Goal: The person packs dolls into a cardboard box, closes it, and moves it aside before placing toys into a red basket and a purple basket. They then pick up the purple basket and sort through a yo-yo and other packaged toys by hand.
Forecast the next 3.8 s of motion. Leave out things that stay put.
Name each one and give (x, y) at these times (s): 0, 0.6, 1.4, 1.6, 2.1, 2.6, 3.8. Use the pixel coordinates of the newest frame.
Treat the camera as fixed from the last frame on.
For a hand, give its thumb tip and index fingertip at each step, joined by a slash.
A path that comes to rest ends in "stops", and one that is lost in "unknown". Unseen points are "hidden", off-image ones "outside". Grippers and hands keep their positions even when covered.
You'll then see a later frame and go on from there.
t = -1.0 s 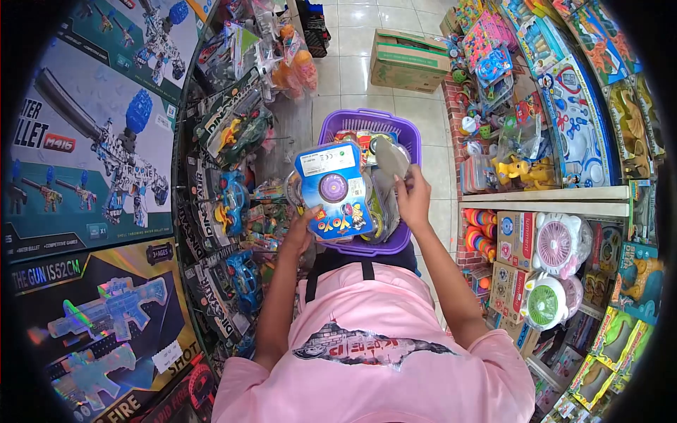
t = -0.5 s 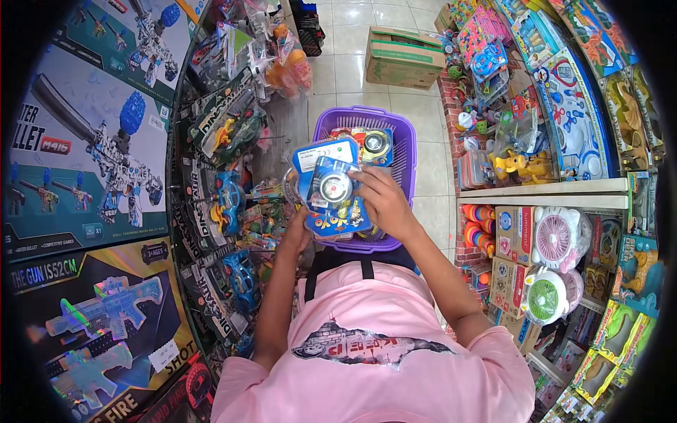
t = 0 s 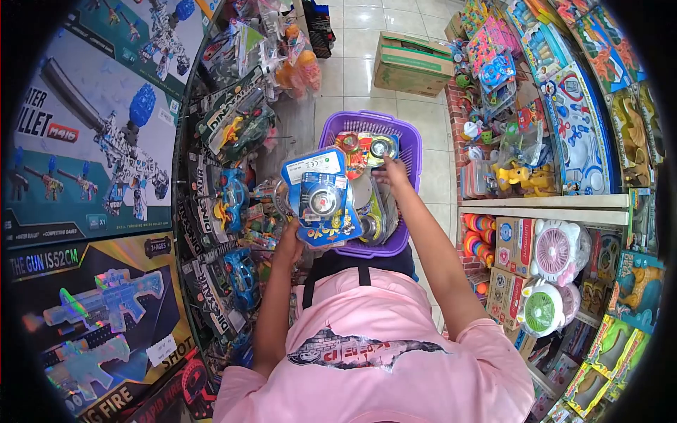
stack of blue-carded yo-yo packs: (314, 188) (317, 184) (330, 179) (330, 181) (321, 183) (310, 186) (371, 343)
green yo-yo blister pack: (379, 157) (401, 149) (341, 215) (342, 218) (336, 221) (335, 224) (410, 330)
red yo-yo pack: (352, 148) (352, 148) (352, 148) (352, 148) (352, 148) (341, 144) (416, 398)
left hand: (297, 216)/(308, 209) (297, 210)/(310, 204) (309, 210)/(325, 207) (309, 210)/(324, 208) (300, 218)/(317, 215) (300, 228)/(313, 221) (404, 352)/(396, 337)
right hand: (383, 155)/(383, 161) (438, 148)/(436, 152) (357, 172)/(359, 178) (356, 174)/(357, 178) (368, 157)/(373, 163) (373, 159)/(375, 155) (374, 279)/(366, 283)

